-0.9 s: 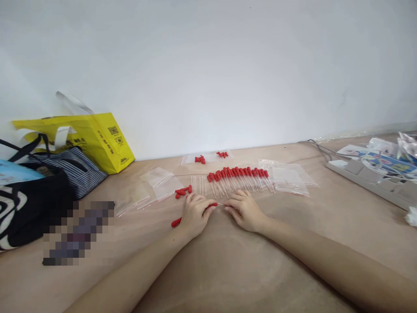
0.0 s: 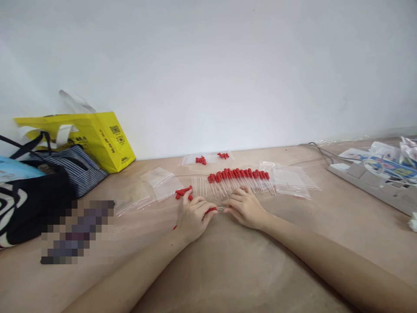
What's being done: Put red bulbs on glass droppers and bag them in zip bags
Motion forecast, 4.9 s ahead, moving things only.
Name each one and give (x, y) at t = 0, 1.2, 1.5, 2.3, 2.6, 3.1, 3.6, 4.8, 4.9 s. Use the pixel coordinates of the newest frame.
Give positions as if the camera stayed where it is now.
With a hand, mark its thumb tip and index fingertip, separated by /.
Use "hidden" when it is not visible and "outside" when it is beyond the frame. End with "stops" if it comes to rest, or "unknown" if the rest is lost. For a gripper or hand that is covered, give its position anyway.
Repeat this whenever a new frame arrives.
red rubber bulb: (212, 210) (212, 213) (214, 214) (234, 175) (232, 176) hidden hidden hidden hidden
clear glass dropper tube: (223, 209) (222, 212) (223, 213) (238, 182) hidden hidden hidden hidden hidden
red rubber bulb: (175, 227) (175, 227) (175, 227) (175, 227) (176, 223) (178, 223) (180, 222) (191, 210) (189, 209)
left hand: (215, 209)/(215, 211) (216, 213)/(216, 216) (216, 214)/(217, 216) (193, 216)/(192, 207) (189, 216)/(189, 214) (188, 217)/(182, 211) (184, 223)/(178, 225) (192, 212)/(191, 215) (191, 211)/(190, 213)
right hand: (225, 209)/(224, 207) (227, 211)/(227, 215) (227, 212)/(227, 215) (237, 179)/(237, 186) (233, 180)/(232, 181) (227, 182)/(228, 182) (185, 203)/(194, 201) (208, 190)/(208, 192) (210, 193)/(210, 194)

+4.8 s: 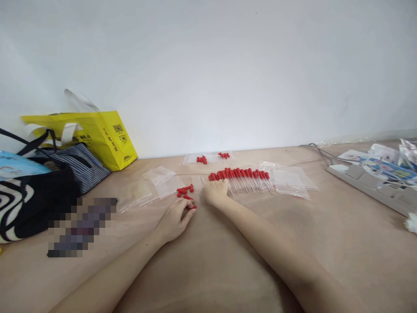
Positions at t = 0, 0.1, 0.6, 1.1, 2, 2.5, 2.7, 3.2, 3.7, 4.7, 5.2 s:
red rubber bulb: (193, 207) (191, 206) (202, 204) (207, 201) (207, 201) (208, 204) (208, 205) (208, 207) (208, 202) hidden hidden
clear glass dropper tube: (203, 190) (203, 192) (224, 207) (220, 205) (217, 202) (216, 204) (217, 205) (218, 207) (219, 203) hidden hidden
left hand: (193, 210)/(192, 213) (192, 209)/(191, 211) (205, 206)/(205, 205) (210, 204)/(211, 204) (208, 202)/(209, 203) (212, 205)/(211, 207) (213, 206)/(212, 206) (211, 207)/(211, 209) (209, 205)/(210, 203) (189, 198)/(188, 199) (189, 197)/(191, 194)
right hand: (209, 189)/(209, 191) (211, 192)/(210, 193) (236, 204)/(239, 205) (223, 205)/(227, 205) (223, 203)/(222, 206) (219, 205)/(219, 208) (219, 205)/(219, 207) (221, 207)/(222, 210) (221, 204)/(223, 207) (200, 184)/(205, 185) (201, 180)/(205, 182)

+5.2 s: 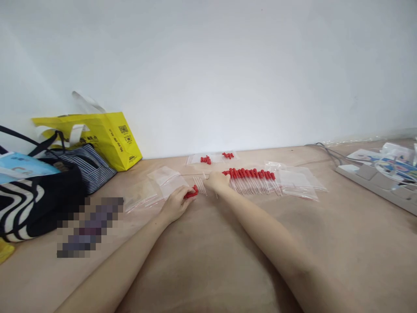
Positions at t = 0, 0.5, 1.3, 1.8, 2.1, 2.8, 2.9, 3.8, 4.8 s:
red rubber bulb: (189, 196) (214, 205) (213, 204) (215, 208) (216, 209) (214, 209) (213, 206) (208, 179) (210, 178)
clear glass dropper tube: (205, 184) (232, 202) (225, 204) (225, 207) (225, 207) (225, 209) (225, 207) (213, 186) (215, 187)
red rubber bulb: hidden (196, 188) (196, 188) (196, 188) (196, 188) (196, 188) (196, 188) (196, 188) (202, 202)
left hand: (194, 197)/(196, 194) (215, 207)/(217, 207) (215, 206)/(217, 207) (217, 209)/(218, 211) (218, 210)/(219, 213) (216, 210)/(215, 211) (215, 209)/(215, 205) (199, 191)/(194, 190) (196, 204)/(197, 203)
right hand: (205, 180)/(209, 181) (240, 204)/(235, 205) (234, 208)/(224, 208) (235, 207)/(228, 210) (233, 208)/(226, 212) (228, 210)/(229, 211) (229, 208)/(231, 209) (213, 184)/(216, 183) (205, 181)/(210, 183)

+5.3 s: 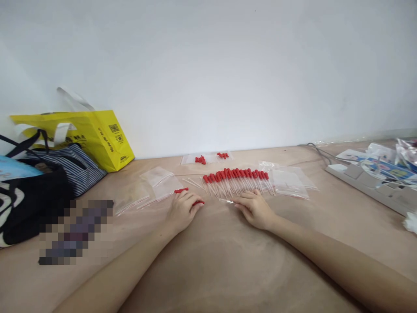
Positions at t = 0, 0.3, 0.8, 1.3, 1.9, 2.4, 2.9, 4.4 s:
red rubber bulb: (200, 203) (205, 205) (207, 205) (209, 211) (210, 211) (208, 209) (207, 207) hidden
clear glass dropper tube: (228, 202) (219, 206) (219, 207) (219, 210) (218, 211) (218, 209) (218, 207) hidden
left hand: (202, 203)/(202, 205) (208, 206)/(207, 207) (210, 206)/(211, 207) (211, 211)/(213, 212) (213, 213)/(214, 214) (211, 210)/(212, 211) (209, 208)/(211, 209) (181, 194)/(183, 191)
right hand: (237, 205)/(230, 202) (230, 211)/(224, 209) (226, 212)/(219, 209) (228, 210)/(222, 212) (221, 212)/(218, 216) (222, 209)/(221, 212) (221, 211)/(221, 210) (204, 183)/(203, 184)

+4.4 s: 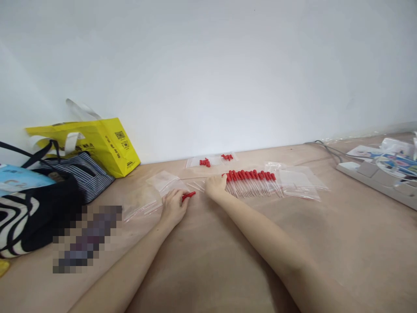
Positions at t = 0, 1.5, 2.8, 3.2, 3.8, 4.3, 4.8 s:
red rubber bulb: (184, 197) (215, 207) (216, 214) (212, 209) (211, 209) (222, 179) (218, 180)
clear glass dropper tube: hidden (227, 208) (224, 213) (223, 209) (222, 209) (228, 185) (222, 186)
left hand: (187, 198)/(190, 195) (216, 209)/(219, 209) (219, 215)/(219, 218) (217, 212)/(216, 209) (215, 211)/(216, 213) (196, 199)/(194, 192) (190, 198)/(187, 194)
right hand: (210, 185)/(209, 186) (234, 213)/(227, 210) (227, 213)/(226, 220) (228, 209)/(226, 214) (226, 210)/(226, 218) (228, 183)/(226, 182) (221, 182)/(221, 183)

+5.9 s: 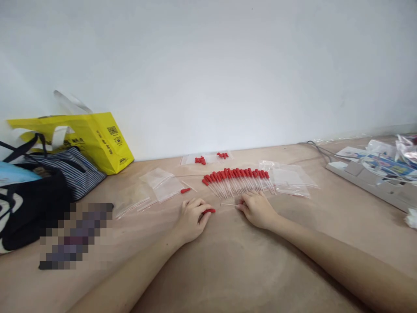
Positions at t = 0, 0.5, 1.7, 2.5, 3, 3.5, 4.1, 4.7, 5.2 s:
red rubber bulb: (210, 211) (211, 208) (213, 212) (208, 207) (203, 187) (200, 180) (197, 181) stops
clear glass dropper tube: (229, 205) (227, 202) (223, 212) (220, 207) (212, 194) (204, 185) (204, 187) stops
red rubber bulb: (186, 190) (186, 190) (186, 190) (186, 190) (186, 191) (186, 192) (180, 187) (205, 202) (205, 201)
clear glass dropper tube: (189, 186) (189, 186) (189, 186) (189, 186) (189, 186) (189, 186) (188, 186) (223, 200) (218, 201)
left hand: (210, 213)/(215, 212) (211, 208)/(214, 209) (214, 213)/(216, 215) (209, 208)/(209, 209) (189, 194)/(188, 191) (187, 192)/(187, 192) (179, 190)/(182, 187) (208, 204)/(208, 204) (208, 203)/(208, 203)
right hand: (239, 206)/(241, 208) (233, 202)/(234, 204) (225, 212)/(225, 216) (221, 210)/(221, 213) (214, 195)/(217, 200) (204, 185)/(206, 186) (191, 184)/(193, 185) (233, 202)/(225, 199) (228, 206)/(217, 201)

